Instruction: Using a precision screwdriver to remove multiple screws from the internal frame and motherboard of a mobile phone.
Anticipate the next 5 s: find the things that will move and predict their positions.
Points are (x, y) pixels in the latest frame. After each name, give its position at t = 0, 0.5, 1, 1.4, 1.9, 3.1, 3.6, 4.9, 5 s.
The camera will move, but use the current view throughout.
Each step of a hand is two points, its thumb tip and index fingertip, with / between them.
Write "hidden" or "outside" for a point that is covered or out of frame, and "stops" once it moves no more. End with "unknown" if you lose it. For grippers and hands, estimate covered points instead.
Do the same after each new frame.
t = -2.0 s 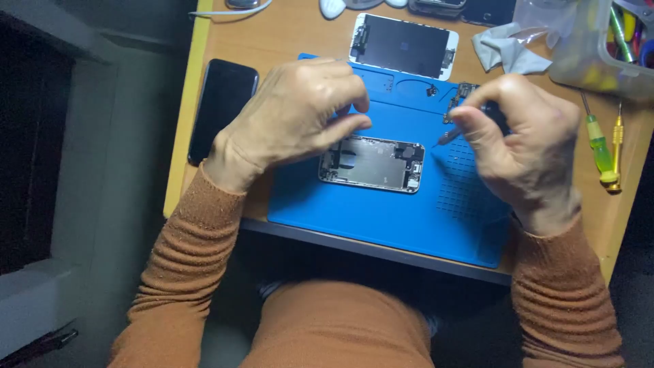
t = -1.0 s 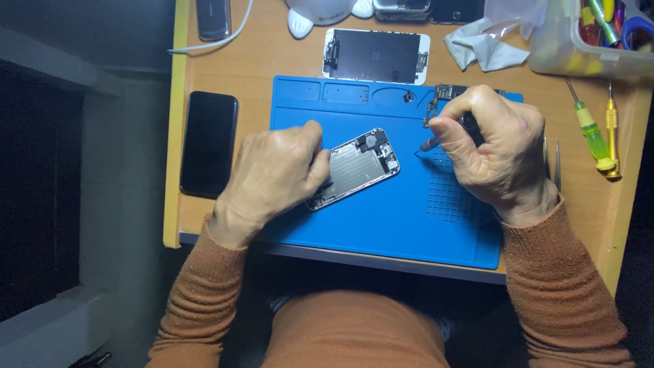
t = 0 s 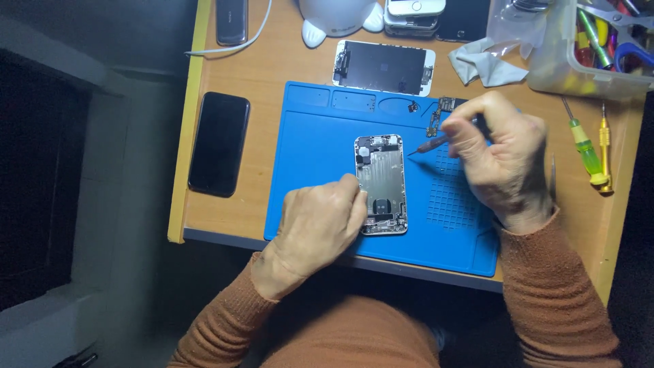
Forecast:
brown precision screwdriver with black cap: (445, 139) (512, 110) (469, 128) (462, 132) (463, 127) (425, 103) (412, 122) (405, 131) (405, 131)
left hand: (362, 192)/(348, 203) (377, 158)/(345, 154) (366, 161)/(354, 155) (373, 164)/(355, 153) (364, 155)/(351, 158) (363, 150)/(353, 152) (366, 157)/(352, 150) (357, 150)/(352, 151) (356, 151)/(351, 152)
right hand: (447, 121)/(449, 130) (551, 71)/(529, 87) (473, 102)/(474, 121) (462, 109)/(470, 124) (461, 111)/(470, 121) (420, 102)/(424, 89) (394, 127)/(405, 83) (384, 133)/(395, 103) (385, 134)/(397, 102)

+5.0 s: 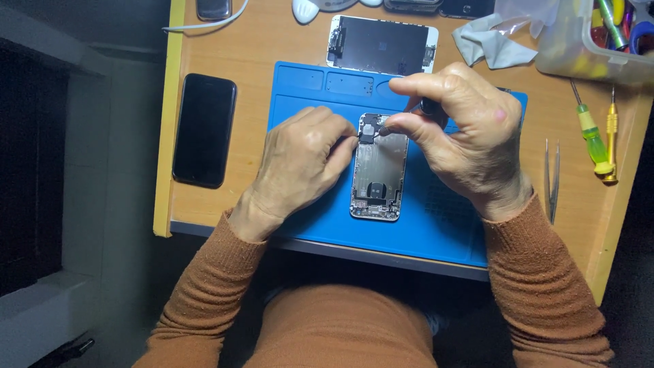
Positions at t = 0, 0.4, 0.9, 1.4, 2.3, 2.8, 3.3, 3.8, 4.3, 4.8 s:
brown precision screwdriver with black cap: (406, 119) (405, 118) (398, 116) (399, 116) (398, 116) (395, 115) (394, 118) (395, 118) (411, 109) (414, 108)
left hand: (352, 139)/(347, 140) (353, 139)/(347, 140) (358, 145)/(346, 142) (358, 145)/(347, 142) (364, 151)/(349, 141) (365, 151)/(348, 140) (365, 151)/(348, 140) (365, 151)/(348, 140) (368, 147)/(363, 115) (369, 140)/(363, 116)
right hand: (384, 122)/(397, 86) (383, 118)/(396, 89) (389, 117)/(384, 76) (390, 109)/(392, 63) (392, 109)/(388, 76) (389, 112)/(384, 76) (384, 113)/(382, 83) (390, 108)/(385, 79) (404, 99)/(407, 65) (408, 99)/(407, 66)

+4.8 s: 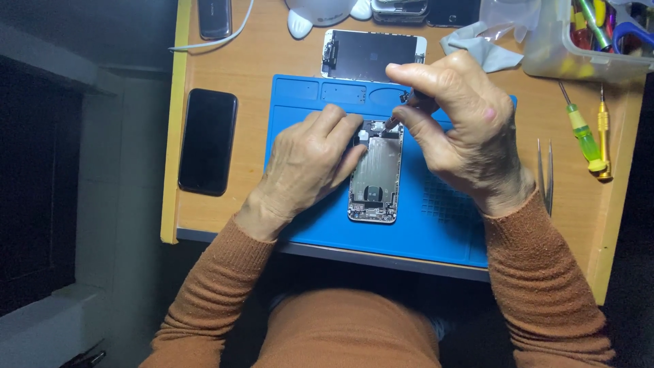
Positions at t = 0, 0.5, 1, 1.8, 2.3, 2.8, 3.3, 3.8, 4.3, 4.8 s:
brown precision screwdriver with black cap: (403, 112) (402, 113) (402, 113) (449, 92) (405, 113) stops
left hand: (364, 145)/(357, 122) (364, 144)/(356, 124) (365, 144)/(357, 124) (363, 146)/(357, 122) (355, 194)/(359, 119) stops
right hand: (397, 104)/(393, 74) (396, 102)/(393, 73) (393, 104)/(393, 78) (455, 82)/(477, 35) (408, 103)/(413, 76) (406, 104)/(409, 80) (405, 105)/(409, 82) (405, 105)/(408, 83) (400, 110)/(390, 94) (392, 110)/(389, 89)

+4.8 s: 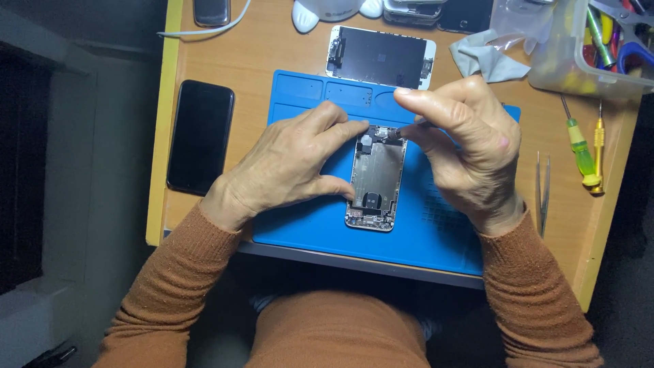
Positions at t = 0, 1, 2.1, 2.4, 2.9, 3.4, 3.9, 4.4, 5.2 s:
left hand: (360, 198)/(364, 122) (359, 198)/(365, 122) (363, 171)/(356, 126) (361, 166)/(353, 132) (350, 137)/(342, 123) (334, 112)/(326, 114) (319, 103)/(325, 96) (327, 112)/(334, 89) (327, 106)/(335, 90)
right hand: (403, 118)/(404, 97) (402, 118)/(407, 90) (411, 116)/(413, 83) (414, 112)/(414, 80) (417, 114)/(418, 78) (415, 117)/(417, 81) (410, 120)/(413, 87) stops

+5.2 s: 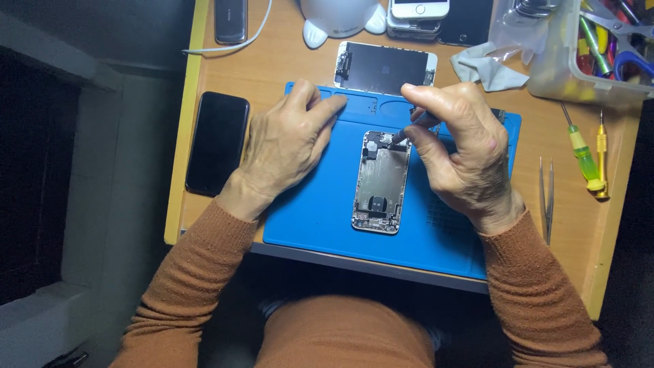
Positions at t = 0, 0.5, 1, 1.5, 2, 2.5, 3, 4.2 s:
left hand: (332, 113)/(340, 98) (329, 106)/(327, 107) (326, 105)/(327, 106) (348, 122)/(344, 102) (339, 112)/(332, 116) stops
right hand: (409, 122)/(411, 92) (411, 123)/(411, 92) (411, 122)/(411, 92) (410, 123)/(411, 92) (413, 120)/(417, 85) (403, 128)/(414, 89) (409, 120)/(411, 93) (423, 117)/(426, 83)

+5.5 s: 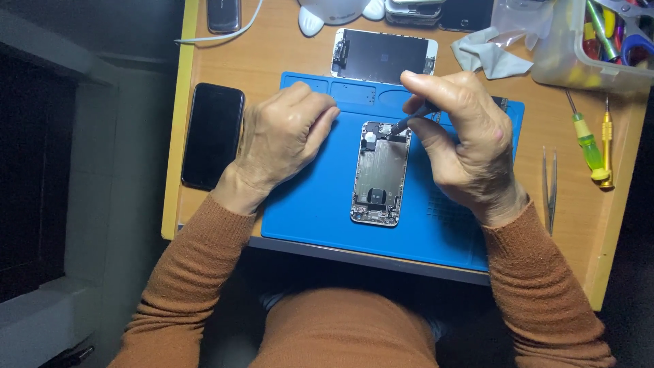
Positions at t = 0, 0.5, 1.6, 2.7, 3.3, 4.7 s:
brown precision screwdriver with black cap: (409, 120) (409, 118) (411, 118) (395, 94) (386, 92) (443, 110)
left hand: (335, 106)/(329, 110) (335, 106)/(329, 110) (338, 109)/(333, 114) (310, 89)/(318, 86) (312, 100)/(330, 87) (313, 80)/(315, 84)
right hand: (412, 112)/(410, 80) (405, 114)/(409, 80) (417, 108)/(411, 79) (404, 97)/(405, 82) (395, 97)/(394, 81) (434, 88)/(457, 50)

